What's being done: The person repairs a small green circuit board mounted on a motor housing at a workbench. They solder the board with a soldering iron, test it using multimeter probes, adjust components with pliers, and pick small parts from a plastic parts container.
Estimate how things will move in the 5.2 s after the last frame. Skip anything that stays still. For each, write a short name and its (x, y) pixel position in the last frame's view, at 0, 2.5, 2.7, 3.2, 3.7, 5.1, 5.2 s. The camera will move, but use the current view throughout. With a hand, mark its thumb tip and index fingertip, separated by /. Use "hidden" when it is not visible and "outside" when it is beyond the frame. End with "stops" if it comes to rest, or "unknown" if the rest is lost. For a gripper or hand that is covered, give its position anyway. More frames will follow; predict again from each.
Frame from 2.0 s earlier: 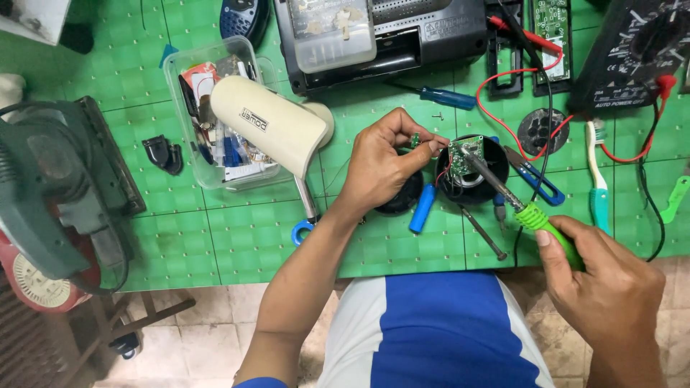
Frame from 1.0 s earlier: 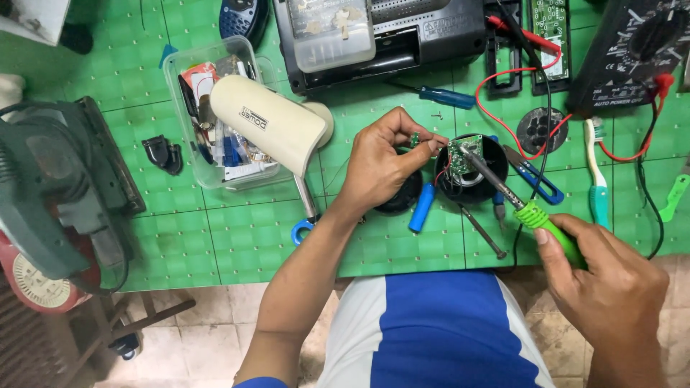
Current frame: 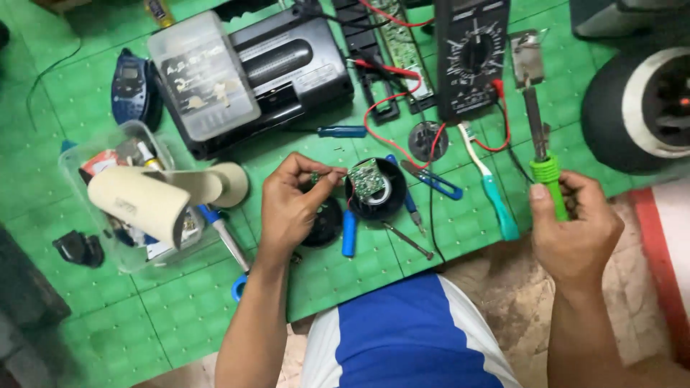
green-handled soldering iron: (544, 169) (537, 116) stops
left hand: (337, 171)/(329, 176) (337, 170)/(319, 132) (340, 171)/(320, 133) (339, 167)/(319, 134) (341, 166)/(322, 135) (320, 174)/(319, 135) (320, 173)/(317, 134)
right hand: (541, 187)/(561, 175) (524, 140)/(538, 198) (403, 189)/(404, 150) (375, 191)/(357, 140) (378, 193)/(360, 142) (479, 48)/(491, 65) (478, 47)/(493, 64)

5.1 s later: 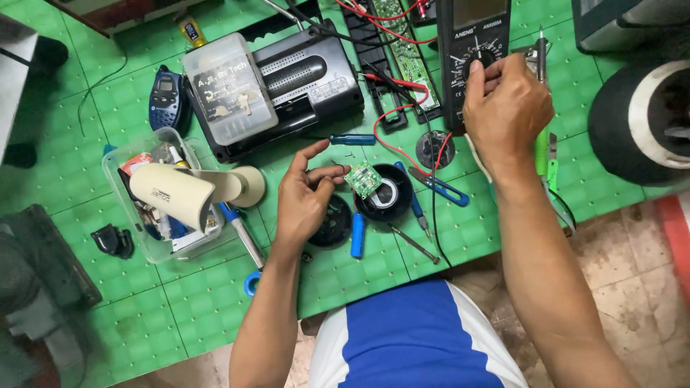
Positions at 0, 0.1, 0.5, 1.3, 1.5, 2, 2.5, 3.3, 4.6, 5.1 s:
red multimeter probe: (397, 82) (397, 82) (397, 82) (397, 82) (397, 82) (397, 82) (397, 82) (386, 74) (386, 179) (379, 178)
black multimeter probe: (387, 81) (387, 81) (387, 81) (387, 81) (387, 81) (387, 81) (387, 81) (384, 81) (383, 176) (372, 173)
left hand: (328, 179)/(328, 143) (328, 178)/(327, 142) (326, 181)/(324, 139) (323, 181)/(313, 134) (323, 182)/(313, 135) (321, 185)/(309, 132) (324, 187)/(313, 133) (325, 171)/(300, 128) (343, 189)/(343, 172) (343, 187)/(343, 175)
right hand: (480, 66)/(491, 81) (479, 64)/(493, 81) (480, 62)/(494, 82) (481, 62)/(491, 83) (480, 61)/(491, 81) (523, 162)/(515, 156) (500, 158)/(504, 151) (396, 86)/(410, 77) (382, 181)/(379, 171) (372, 181)/(368, 172)

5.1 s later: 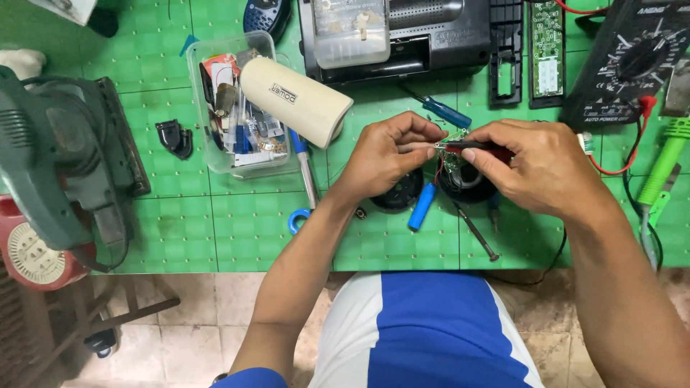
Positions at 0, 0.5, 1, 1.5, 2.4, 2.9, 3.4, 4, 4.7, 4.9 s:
red multimeter probe: (480, 152) (479, 146) (481, 147) (486, 164) (479, 170) stops
black multimeter probe: (477, 144) (475, 140) (478, 139) (504, 94) (522, 108) (514, 108) (512, 102) stops
left hand: (437, 150)/(439, 137) (437, 150)/(437, 140) (438, 145)/(439, 139) (442, 149)/(445, 145) (445, 154)/(448, 150) stops
right hand: (470, 153)/(466, 142) (470, 148)/(466, 137) (472, 147)/(467, 137) (494, 111)/(496, 86) (504, 107)/(493, 106) (487, 109)/(478, 107) (488, 103)/(476, 105) (483, 104)/(474, 102) stops

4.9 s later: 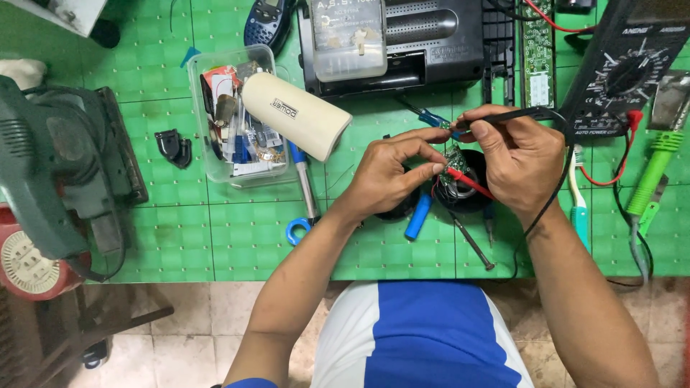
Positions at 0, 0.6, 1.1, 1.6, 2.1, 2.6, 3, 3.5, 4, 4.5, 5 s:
black multimeter probe: (501, 116) (499, 115) (503, 115) (506, 113) (505, 113) (503, 113) (504, 113) (524, 140) (495, 139) (494, 182) (493, 177)
right hand: (475, 118)/(467, 116) (473, 117)/(467, 114) (479, 118)/(471, 113) (484, 114)/(480, 108) (483, 116)/(478, 112) (483, 115)/(477, 111) (481, 116)/(477, 111) (505, 134)/(495, 128) (466, 130)/(462, 124) (466, 178)/(472, 173) (469, 175)/(475, 171)

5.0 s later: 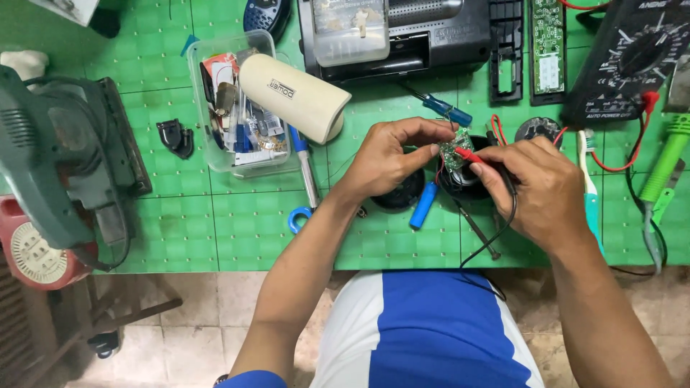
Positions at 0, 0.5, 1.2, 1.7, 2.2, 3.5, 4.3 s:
red multimeter probe: (478, 162) (483, 158) (490, 165) (499, 159) (514, 164) (470, 217) (473, 197)
black multimeter probe: (499, 162) (506, 162) (516, 168) (519, 178) (523, 191) (452, 231) (429, 215)
left hand: (438, 148)/(453, 136) (444, 152)/(451, 140) (440, 151)/(446, 138) (436, 150)/(435, 135) (417, 144)/(434, 124) (449, 250)/(448, 181) (435, 248)/(440, 176)
right hand: (474, 161)/(480, 157) (481, 160)/(486, 154) (482, 167)/(494, 163) (489, 172)/(504, 176) (502, 185)/(505, 182) (473, 226)/(475, 202) (483, 202)/(471, 181)

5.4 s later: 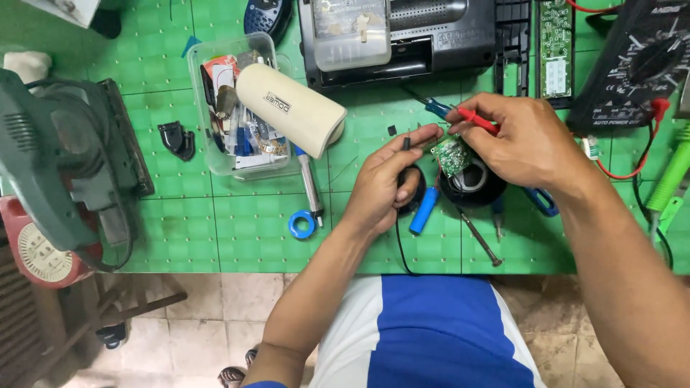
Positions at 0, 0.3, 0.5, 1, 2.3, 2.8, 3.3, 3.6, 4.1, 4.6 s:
small green circuit board: (451, 156) (460, 161) (464, 163) (466, 166) stops
red multimeter probe: (480, 122) (494, 126) stops
black multimeter probe: (403, 164) (408, 160) (411, 159) (424, 167) (423, 173) (433, 171) hidden hidden hidden (430, 167)
left hand: (417, 153)/(434, 129) (427, 164)/(447, 127) (430, 164)/(449, 125) (442, 173)/(463, 129) (446, 167)/(446, 158) (451, 163)/(448, 158) (454, 161)/(459, 152) stops
right hand: (465, 128)/(451, 121) (472, 134)/(463, 126) (473, 133)/(467, 130) (464, 137)/(458, 135) (458, 138)/(461, 144) (457, 138)/(463, 147) (458, 137)/(457, 144) stops

